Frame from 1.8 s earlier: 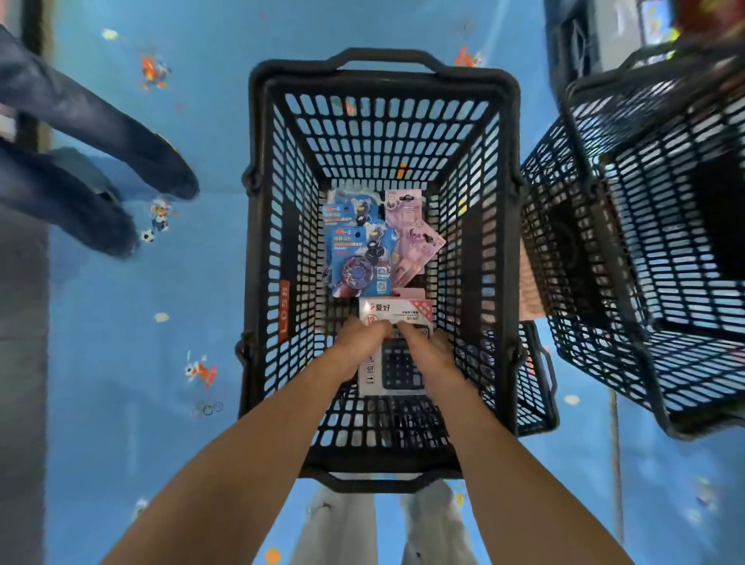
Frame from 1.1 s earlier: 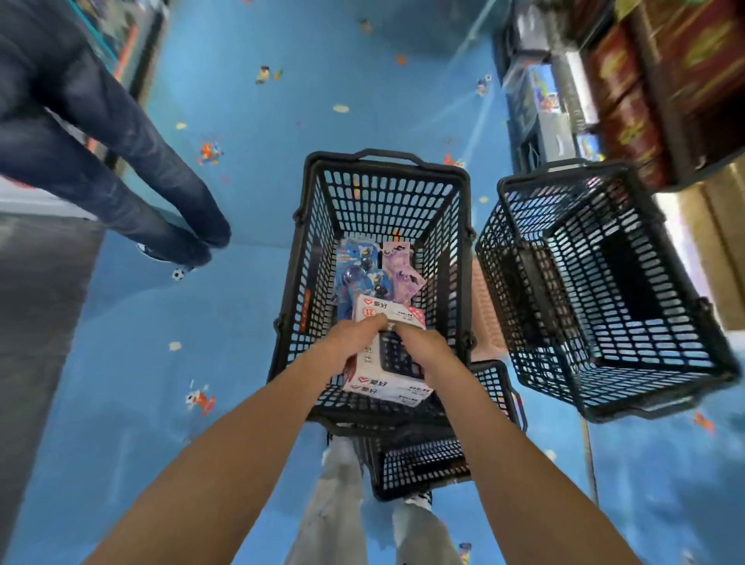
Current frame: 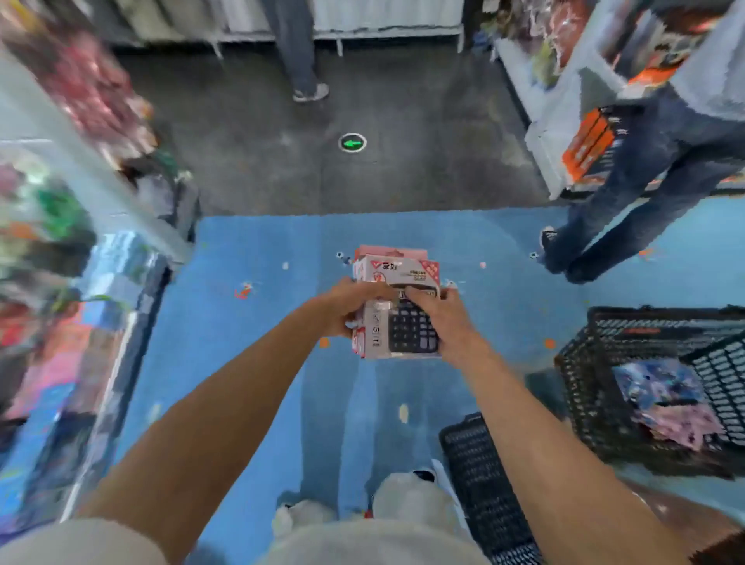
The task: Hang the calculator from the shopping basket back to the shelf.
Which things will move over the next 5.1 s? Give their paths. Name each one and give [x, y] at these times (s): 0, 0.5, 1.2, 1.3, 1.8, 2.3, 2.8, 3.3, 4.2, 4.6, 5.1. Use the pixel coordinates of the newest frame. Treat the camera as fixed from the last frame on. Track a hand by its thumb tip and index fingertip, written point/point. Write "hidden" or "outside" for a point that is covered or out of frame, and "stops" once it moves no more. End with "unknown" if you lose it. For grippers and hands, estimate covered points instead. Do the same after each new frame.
calculator box with pink tab: [400, 308] outside outside outside outside outside outside outside outside outside outside
calculator box with red tab: [359, 319] outside outside outside outside outside outside outside outside outside outside
left hand: [391, 302]/[387, 300] outside outside outside outside outside outside outside outside outside outside
right hand: [399, 291]/[415, 297] outside/[21, 409] outside outside outside outside outside outside outside outside outside

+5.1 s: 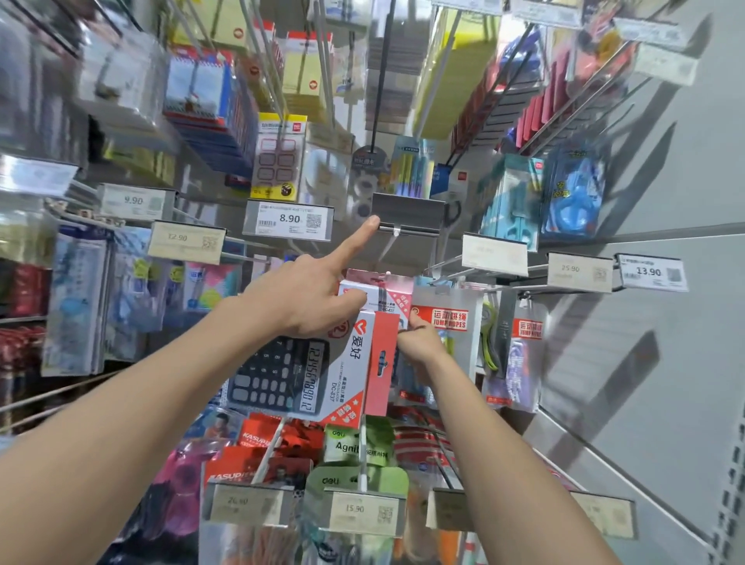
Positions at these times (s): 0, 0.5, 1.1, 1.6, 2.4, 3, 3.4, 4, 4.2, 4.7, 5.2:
calculator box with red tab: [312, 368] [345, 369] [416, 359] [389, 355] [389, 337] [389, 340] [383, 342] [376, 329] stops
28.90 flip-up price tag: [409, 212] [406, 210] [410, 211] [411, 211] [407, 212] [409, 213] [409, 213] [407, 214] [407, 214] [406, 243] [406, 243]
left hand: [358, 288]/[379, 212] [372, 281]/[378, 206] [372, 285]/[383, 209] [384, 324]/[379, 214] [380, 333]/[376, 215] [376, 329]/[373, 219] [379, 329]/[375, 218] [368, 322]/[372, 220] [373, 319]/[373, 215] [329, 418]/[324, 360] [238, 422]/[243, 371]
right hand: [383, 329]/[382, 321] [362, 466]/[366, 444] [436, 387]/[435, 367] [422, 364]/[416, 337] [420, 351]/[419, 323] [424, 352]/[415, 329] [417, 349]/[410, 325] [399, 331]/[398, 320] [400, 339]/[408, 333] [379, 422]/[385, 402] [312, 404]/[319, 389]

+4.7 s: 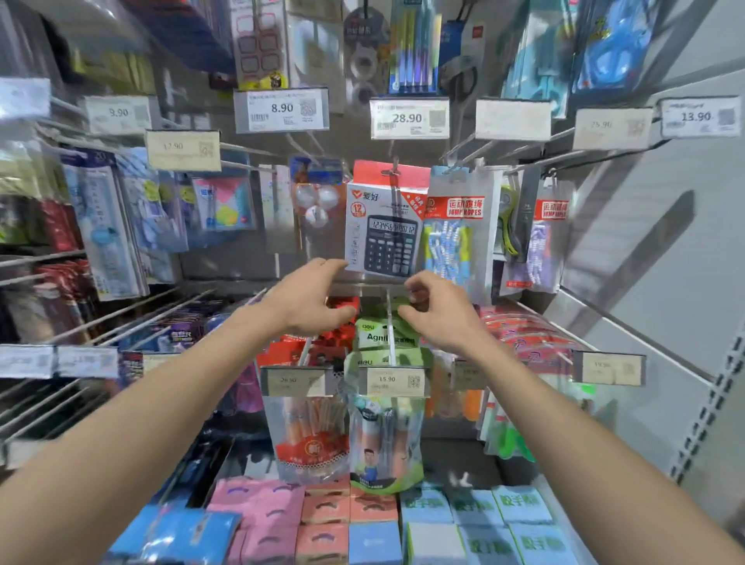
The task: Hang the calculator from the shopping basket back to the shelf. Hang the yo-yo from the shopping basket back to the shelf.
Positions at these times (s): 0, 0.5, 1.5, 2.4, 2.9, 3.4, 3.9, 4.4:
left hand: [354, 309]/[343, 259] [270, 312]/[268, 272] unknown
right hand: [401, 308]/[405, 291] [334, 290]/[339, 280] unknown

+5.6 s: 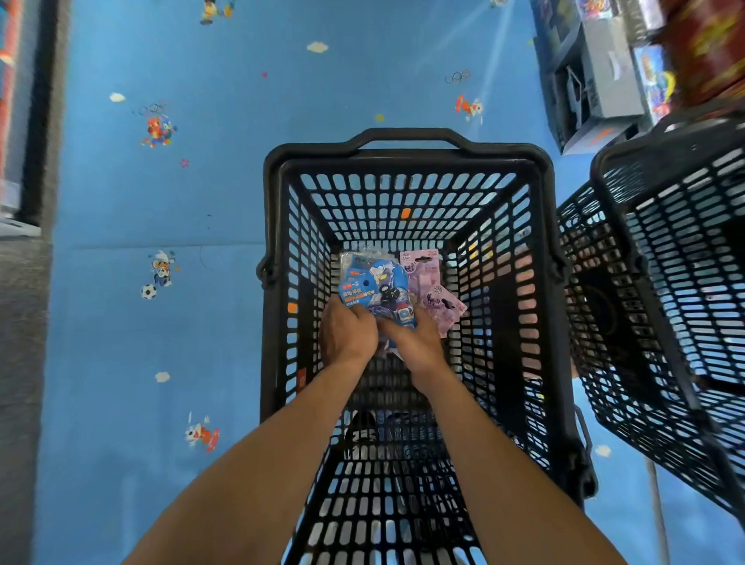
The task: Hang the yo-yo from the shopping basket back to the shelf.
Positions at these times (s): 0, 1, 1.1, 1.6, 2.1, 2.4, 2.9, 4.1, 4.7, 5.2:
blue yo-yo pack: [378, 294] [418, 338] [431, 361] outside outside hidden hidden hidden hidden hidden
left hand: [352, 301]/[349, 301] [395, 318]/[364, 320] [417, 335]/[381, 337] outside/[531, 541] outside unknown
right hand: [374, 324]/[378, 305] [412, 361]/[423, 339] [424, 383]/[435, 360] outside outside unknown

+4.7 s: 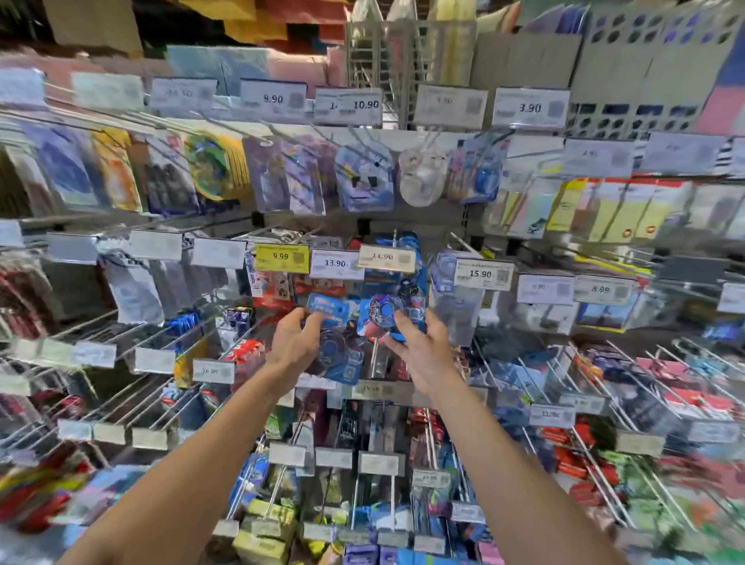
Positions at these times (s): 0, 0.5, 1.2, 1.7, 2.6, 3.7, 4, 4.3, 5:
blue yo-yo pack: [390, 309] [392, 289] [391, 285] [391, 285] hidden hidden hidden hidden hidden
blue yo-yo pack: [331, 338] [332, 327] [344, 329] [367, 335] [388, 307] [390, 289] [390, 289] hidden hidden
blue yo-yo pack: hidden hidden hidden [350, 298] [353, 336] [353, 337] [367, 332] [388, 313] [386, 308]
left hand: [318, 314]/[319, 330] [312, 312]/[315, 324] [321, 310]/[327, 321] [338, 306]/[351, 315] [337, 311]/[349, 311] [335, 316]/[328, 312] [354, 317]/[352, 313] [361, 300]/[372, 304] [358, 306]/[367, 310]
right hand: [394, 313]/[415, 305] [392, 294]/[415, 298] [385, 318]/[385, 325] [381, 356]/[382, 342] [406, 327]/[402, 330] [384, 305]/[384, 325] [365, 341]/[377, 333] [383, 336]/[389, 321] [386, 330]/[389, 323]

